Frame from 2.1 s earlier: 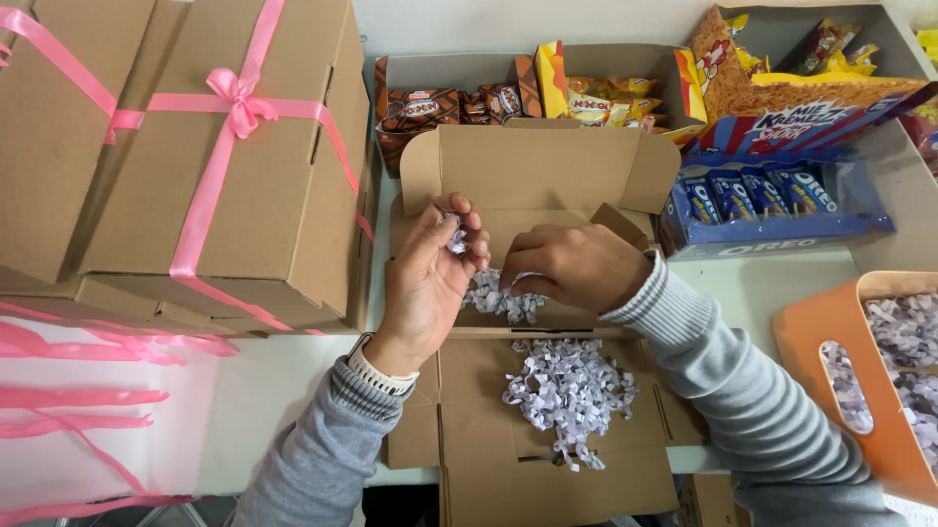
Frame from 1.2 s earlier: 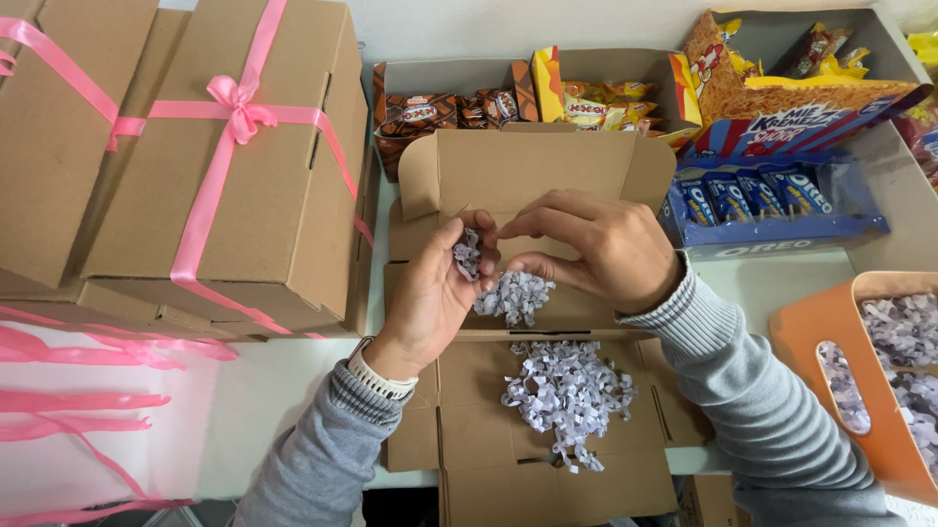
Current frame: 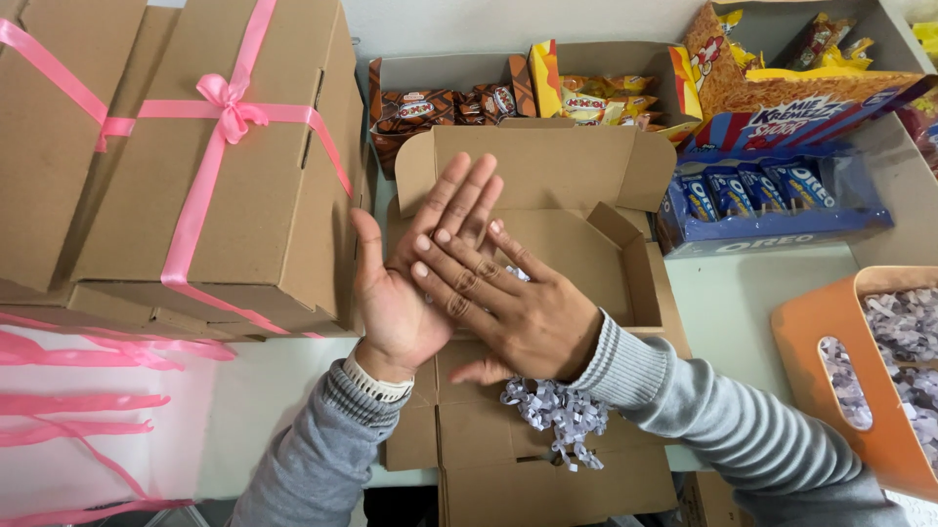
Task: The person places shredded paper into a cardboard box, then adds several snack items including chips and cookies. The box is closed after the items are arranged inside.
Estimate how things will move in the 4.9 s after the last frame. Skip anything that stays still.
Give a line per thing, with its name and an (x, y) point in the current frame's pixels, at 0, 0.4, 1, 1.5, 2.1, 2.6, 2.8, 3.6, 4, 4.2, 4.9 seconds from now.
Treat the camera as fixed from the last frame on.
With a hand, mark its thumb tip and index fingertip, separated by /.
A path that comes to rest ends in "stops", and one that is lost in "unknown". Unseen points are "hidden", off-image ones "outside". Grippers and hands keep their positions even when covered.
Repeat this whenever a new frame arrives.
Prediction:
small white paper shred: hidden hidden hidden hidden hidden hidden hidden (521, 320) (481, 269) (447, 258) hidden
left hand: (355, 209)/(464, 158) (362, 206)/(471, 159) (461, 225)/(505, 202) (499, 256)/(493, 261) (505, 261)/(495, 272) (504, 252)/(498, 267) (492, 241)/(490, 257) (481, 241)/(510, 237) (420, 217)/(521, 193) (356, 207)/(480, 165) (353, 214)/(476, 163)
right hand: (448, 389)/(418, 274) (468, 310)/(426, 286) (533, 275)/(538, 270) (532, 305)/(536, 291) (530, 289)/(527, 264) (512, 301)/(524, 288) (516, 293)/(525, 282) (519, 317)/(508, 304) (494, 268)/(479, 255) (458, 330)/(417, 290) (492, 303)/(464, 280)

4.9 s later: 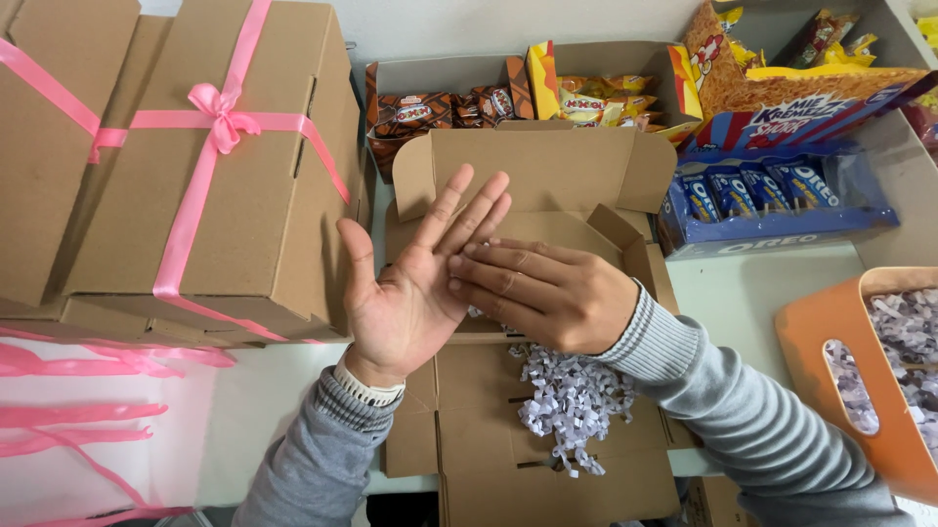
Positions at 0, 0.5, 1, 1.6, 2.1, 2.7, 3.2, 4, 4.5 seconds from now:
tangled clump of white paper strips: hidden hidden hidden hidden hidden (520, 377) (513, 307) (523, 267) (503, 251)
left hand: (346, 224)/(471, 170) (502, 264)/(514, 225) (510, 277)/(495, 288) (501, 267)/(496, 284) (491, 261)/(500, 274) (499, 259)/(508, 274) (521, 325)/(564, 267) (517, 283)/(524, 304) (496, 266)/(510, 283)
right hand: (489, 311)/(460, 288) (549, 257)/(548, 251) (543, 305)/(539, 287) (522, 316)/(541, 292) (547, 364)/(544, 365) (525, 368)/(522, 361) (522, 302)/(511, 292) (512, 269)/(505, 247) (572, 175)/(548, 172)

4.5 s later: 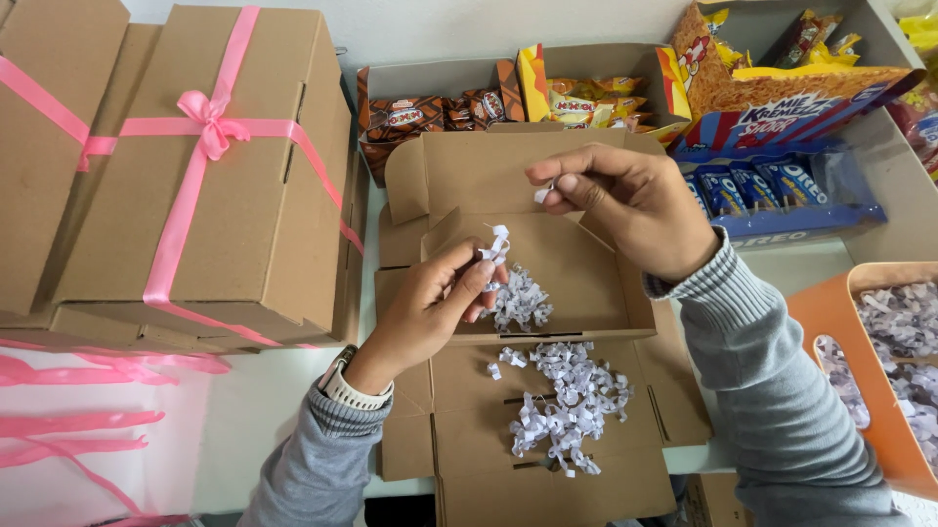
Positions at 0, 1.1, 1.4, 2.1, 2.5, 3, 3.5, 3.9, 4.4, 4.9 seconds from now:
tangled clump of white paper strips: (495, 252) (438, 219) (445, 221) (492, 248) (503, 234) (466, 216) (479, 232) (422, 205) (414, 205) (405, 204)
left hand: (488, 267)/(502, 284) (436, 227)/(459, 240) (443, 231)/(469, 231) (489, 262)/(497, 247) (488, 258)/(498, 249) (442, 229)/(465, 235) (423, 231)/(463, 254) (347, 230)/(422, 220) (335, 235)/(429, 200) (335, 227)/(415, 207)
right hand: (561, 177)/(539, 173) (482, 282)/(477, 290) (494, 271)/(484, 284) (498, 233)/(495, 233) (541, 186)/(538, 182) (585, 152)/(568, 145) (473, 278)/(465, 268) (432, 376)/(391, 322) (433, 408)/(399, 382) (501, 267)/(492, 260)

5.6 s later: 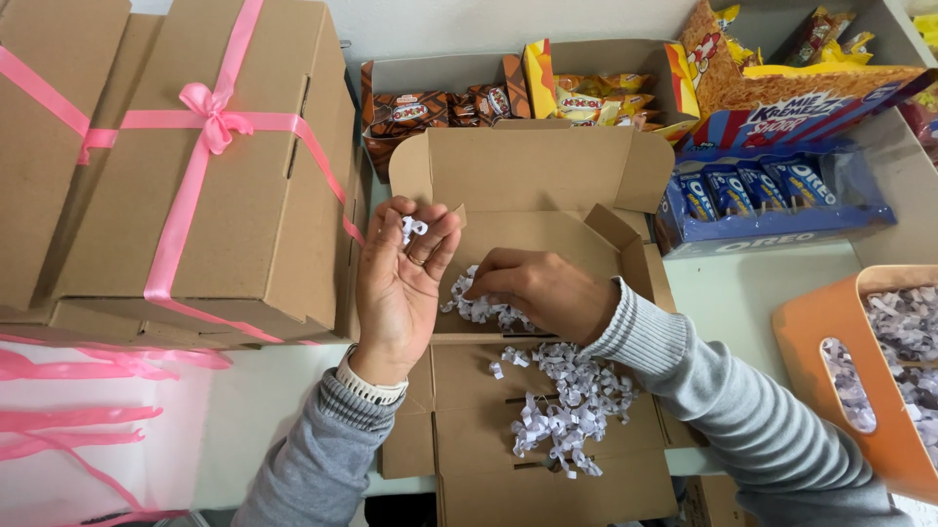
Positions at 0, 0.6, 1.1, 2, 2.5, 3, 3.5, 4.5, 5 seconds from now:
tangled clump of white paper strips: (412, 228) (430, 255) hidden hidden hidden hidden hidden hidden hidden
left hand: (388, 218)/(406, 210) (416, 217)/(431, 215) (435, 235)/(448, 185) (381, 236)/(528, 229) (493, 266)/(464, 271) (502, 275)/(487, 276) (492, 270)/(488, 266) (383, 230)/(518, 207) (340, 225)/(457, 167)
right hand: (478, 298)/(471, 301) (507, 294)/(499, 306) (462, 298)/(430, 243) (502, 277)/(471, 253) (511, 292)/(519, 279) (512, 284)/(524, 283) (512, 373)/(515, 373) (479, 333)/(443, 311) (445, 331)/(416, 280)

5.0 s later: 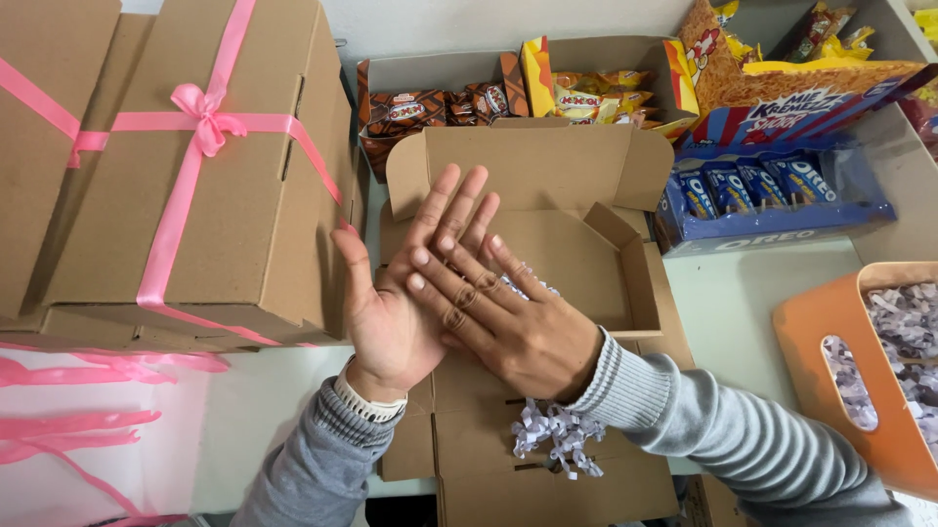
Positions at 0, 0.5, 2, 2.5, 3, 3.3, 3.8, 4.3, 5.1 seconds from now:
left hand: (337, 229)/(455, 168) (351, 227)/(476, 181) (339, 220)/(431, 176) (381, 227)/(464, 195) (378, 236)/(521, 214) (323, 232)/(451, 172) (353, 228)/(474, 185) (356, 217)/(456, 187) (356, 215)/(451, 190)
right hand: (445, 334)/(415, 283) (477, 345)/(454, 330) (540, 414)/(514, 411) (519, 386)/(486, 376) (464, 317)/(440, 303) (465, 338)/(407, 308) (528, 252)/(520, 250) (531, 279)/(482, 265) (514, 312)/(497, 311)

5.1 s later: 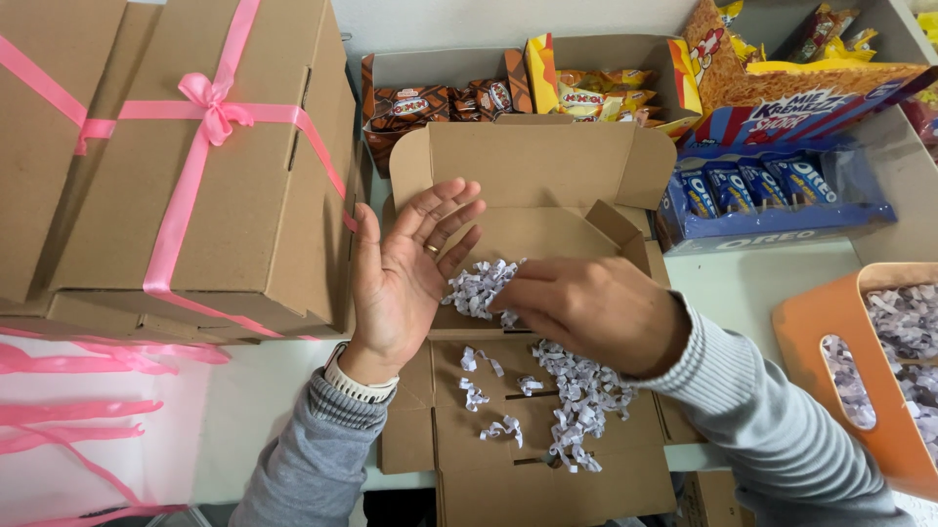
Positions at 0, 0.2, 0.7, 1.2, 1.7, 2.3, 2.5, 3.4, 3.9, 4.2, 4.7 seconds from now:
curled white paper strips: (473, 394) (473, 394) (473, 394) (473, 394) (473, 394) hidden hidden (511, 261) (543, 219) (577, 193) (438, 247)
left hand: (362, 208)/(456, 184) (362, 209)/(454, 184) (363, 208)/(454, 185) (359, 210)/(451, 188) (356, 208)/(450, 190) (360, 209)/(449, 189) (370, 209)/(464, 194) (514, 283)/(521, 217) (494, 258)/(519, 237) (462, 262)/(473, 261) (363, 224)/(435, 247)
right hand: (517, 307)/(500, 306) (540, 370)/(537, 378) (526, 355)/(529, 359) (540, 299)/(535, 292) (512, 296)/(523, 288) (472, 388)/(477, 400) (468, 375)/(452, 384) (513, 262)/(502, 252) (547, 216)/(534, 198) (564, 190)/(557, 182) (437, 352)/(409, 310)

